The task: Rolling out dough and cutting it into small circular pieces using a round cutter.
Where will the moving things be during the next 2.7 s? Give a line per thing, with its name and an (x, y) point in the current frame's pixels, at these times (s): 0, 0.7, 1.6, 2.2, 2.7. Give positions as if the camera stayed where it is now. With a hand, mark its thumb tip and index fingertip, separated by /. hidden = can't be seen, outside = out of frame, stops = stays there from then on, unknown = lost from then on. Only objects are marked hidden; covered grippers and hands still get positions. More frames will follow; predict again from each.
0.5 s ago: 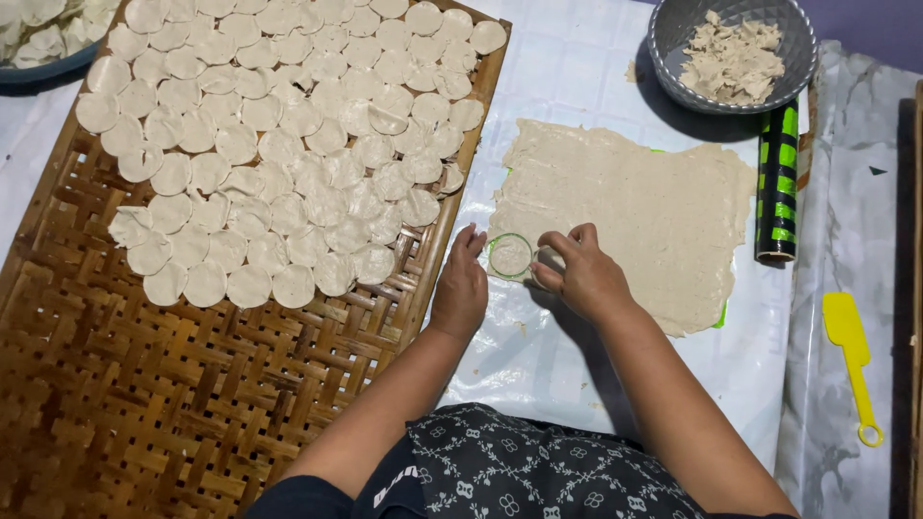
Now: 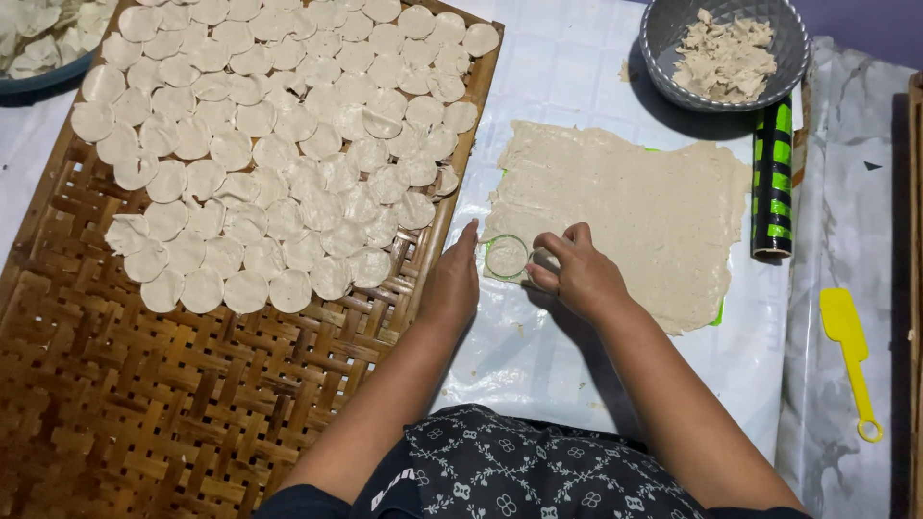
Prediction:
small translucent round cutter: (548, 262) (571, 260) (593, 270) (593, 270) (628, 269)
left hand: (471, 254)/(471, 220) (478, 290)/(483, 274) stops
right hand: (529, 270)/(539, 251) (562, 255)/(571, 233) (571, 271)/(586, 253) (574, 273)/(586, 256) (619, 256)/(632, 236)

